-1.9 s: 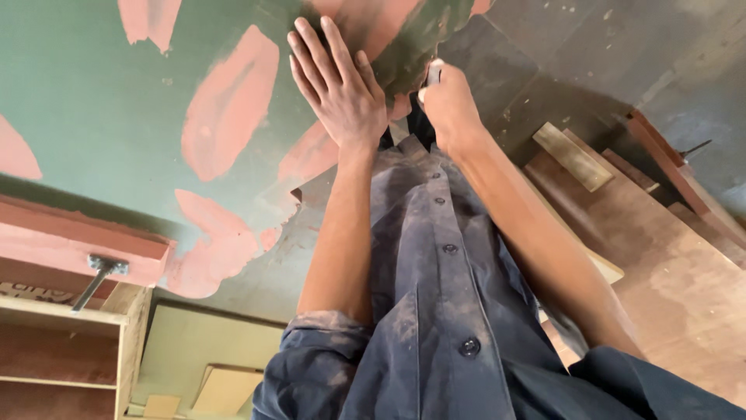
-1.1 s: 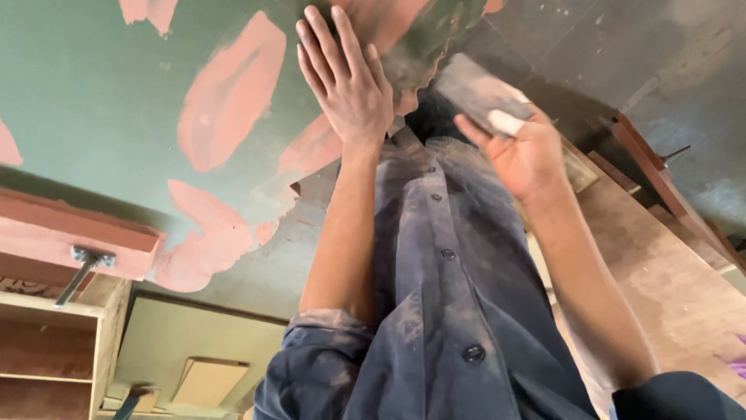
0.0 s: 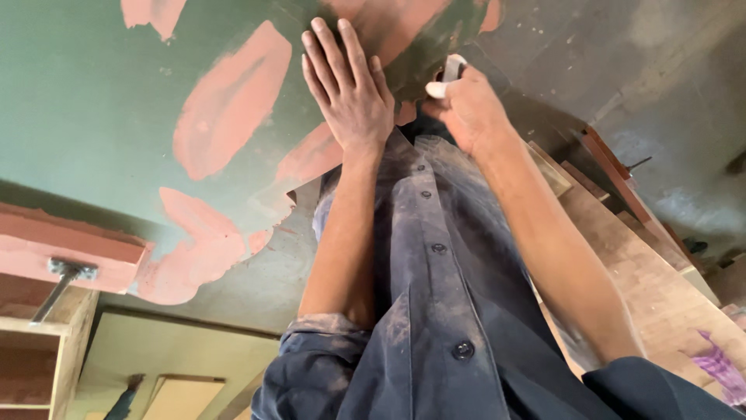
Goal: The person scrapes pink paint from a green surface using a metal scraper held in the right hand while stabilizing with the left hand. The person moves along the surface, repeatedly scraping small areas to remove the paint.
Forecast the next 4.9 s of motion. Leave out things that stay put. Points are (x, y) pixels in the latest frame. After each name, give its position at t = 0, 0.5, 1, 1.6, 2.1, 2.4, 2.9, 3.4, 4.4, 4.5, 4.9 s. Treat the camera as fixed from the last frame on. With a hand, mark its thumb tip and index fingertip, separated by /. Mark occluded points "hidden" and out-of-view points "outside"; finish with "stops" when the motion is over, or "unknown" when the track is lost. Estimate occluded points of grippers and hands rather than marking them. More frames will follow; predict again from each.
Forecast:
small flat grey scraper (folded sanding piece): (451, 71) (457, 70) (459, 67) (457, 71) (457, 68) (457, 71) (455, 78) (447, 79) (581, 118) (625, 99) (497, 50)
left hand: (369, 56)/(340, 21) (373, 54)/(342, 20) (373, 56)/(344, 23) (372, 56)/(342, 23) (370, 56)/(342, 23) (371, 56)/(341, 24) (370, 58)/(339, 24) (370, 56)/(339, 22) (474, 24)/(472, 3) (497, 3)/outside (457, 17)/(458, 7)
right hand: (443, 92)/(433, 66) (445, 87)/(429, 72) (450, 86)/(436, 74) (459, 85)/(444, 73) (452, 82)/(438, 71) (447, 83)/(433, 71) (450, 85)/(439, 65) (440, 101)/(434, 71) (563, 139)/(588, 102) (590, 128)/(614, 101) (527, 75)/(522, 28)

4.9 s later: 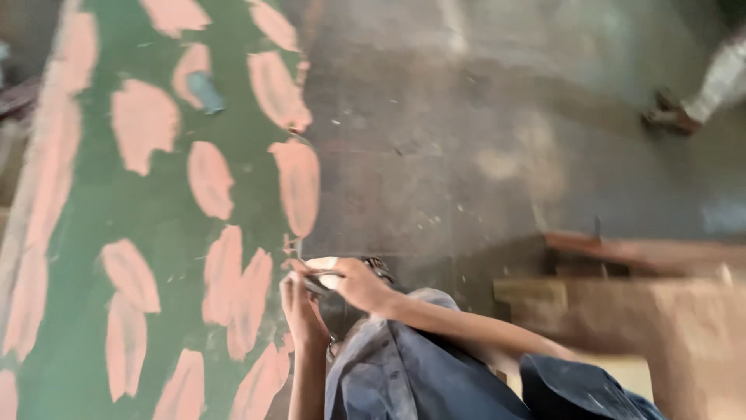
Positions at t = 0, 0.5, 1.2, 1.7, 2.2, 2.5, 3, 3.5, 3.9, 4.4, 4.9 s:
small flat grey scraper (folded sanding piece): (319, 275) (318, 301) (312, 277) (309, 280) (344, 294) (340, 274) (316, 264) (281, 260) (278, 263) (298, 263) (297, 267)
left hand: (294, 277)/(300, 271) (315, 307)/(310, 297) (313, 270)/(305, 272) (313, 273)/(302, 280) (348, 285)/(337, 299) (343, 266)/(335, 282) (320, 255)/(313, 271) (287, 256)/(280, 267) (284, 260)/(283, 265) (302, 262)/(297, 266) (300, 242)/(301, 260)
right hand: (324, 278)/(305, 263) (299, 261)/(289, 261) (261, 254)/(245, 255) (274, 248)/(260, 255) (269, 255)/(251, 269) (266, 258)/(249, 273) (245, 252)/(224, 267) (244, 251)/(223, 265) (247, 256)/(226, 271) (230, 264)/(199, 272) (249, 270)/(219, 276)

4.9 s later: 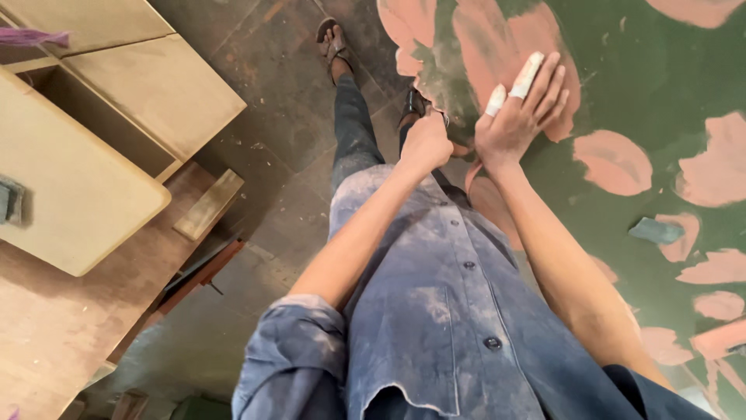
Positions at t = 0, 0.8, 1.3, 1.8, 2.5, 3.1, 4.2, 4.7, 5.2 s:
small flat grey scraper (folded sanding piece): (443, 118) (403, 117) (461, 126) (461, 121) (455, 123) (446, 117) (413, 113) (439, 99) (429, 95)
left hand: (457, 151)/(443, 127) (396, 129)/(401, 109) (455, 142)/(450, 125) (475, 157)/(454, 128) (469, 145)/(451, 121) (445, 135)/(442, 114) (416, 112)/(419, 104) (429, 71)/(424, 70) (404, 86)/(420, 88)
right hand: (501, 87)/(538, 55) (499, 87)/(537, 56) (513, 86)/(551, 54) (517, 86)/(554, 53) (509, 87)/(548, 55) (505, 84)/(544, 52) (518, 66)/(552, 34) (500, 63)/(540, 30) (494, 69)/(534, 37)

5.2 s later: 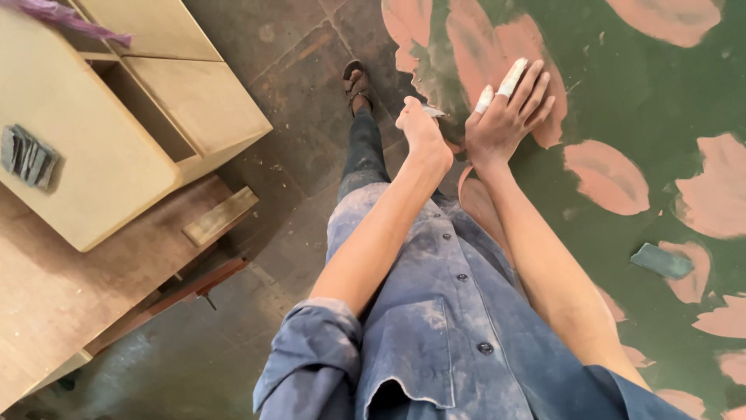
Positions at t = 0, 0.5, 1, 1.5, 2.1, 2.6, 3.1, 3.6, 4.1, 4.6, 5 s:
small flat grey scraper (folded sanding piece): (430, 111) (433, 117) (434, 108) (429, 106) (398, 138) (443, 129) (422, 133) (453, 110) (406, 141) (414, 113) (456, 105)
left hand: (408, 99)/(422, 104) (414, 102)/(405, 99) (421, 93)/(428, 97) (424, 91)/(429, 91) (385, 136)/(385, 126) (431, 123)/(431, 119) (416, 146)/(414, 130) (436, 99)/(457, 96) (395, 146)/(401, 135) (409, 128)/(414, 111) (462, 111)/(456, 99)
right hand: (489, 85)/(525, 57) (482, 90)/(521, 59) (485, 83)/(518, 54) (483, 82)/(517, 53) (498, 89)/(531, 59) (521, 84)/(550, 55) (517, 88)/(546, 57) (511, 88)/(541, 58) stops

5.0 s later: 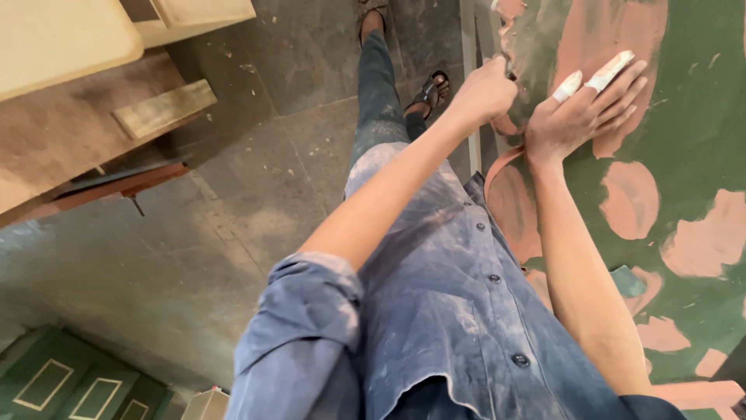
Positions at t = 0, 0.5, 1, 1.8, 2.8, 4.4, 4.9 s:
small flat grey scraper (folded sanding piece): (511, 72) (505, 85) (513, 76) (492, 53) (478, 65) hidden hidden
left hand: (516, 82)/(512, 65) (500, 89)/(511, 78) (502, 85)/(505, 83) (503, 43)/(505, 40) (489, 72)/(500, 80) (433, 33)/(442, 0) (431, 28)/(444, 5)
right hand: (579, 76)/(628, 55) (576, 78)/(624, 57) (578, 78)/(627, 57) (576, 81)/(624, 60) (557, 65)/(614, 52) unknown

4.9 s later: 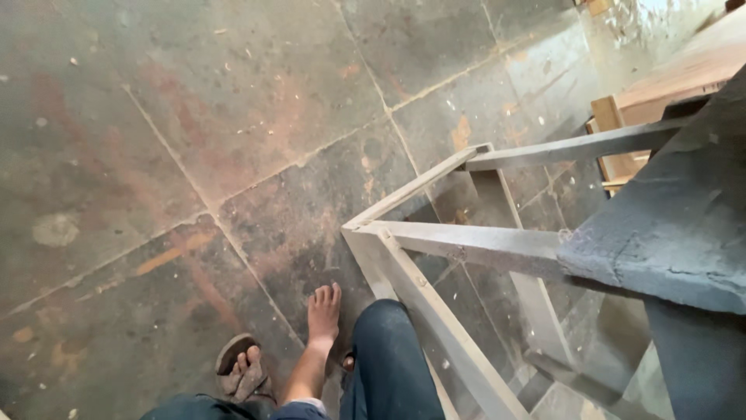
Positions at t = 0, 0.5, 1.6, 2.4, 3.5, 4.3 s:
small flat grey scraper (folded sanding piece): hidden (310, 283) outside outside outside outside
left hand: (330, 307)/(336, 278) (329, 282)/(284, 277) outside outside outside outside

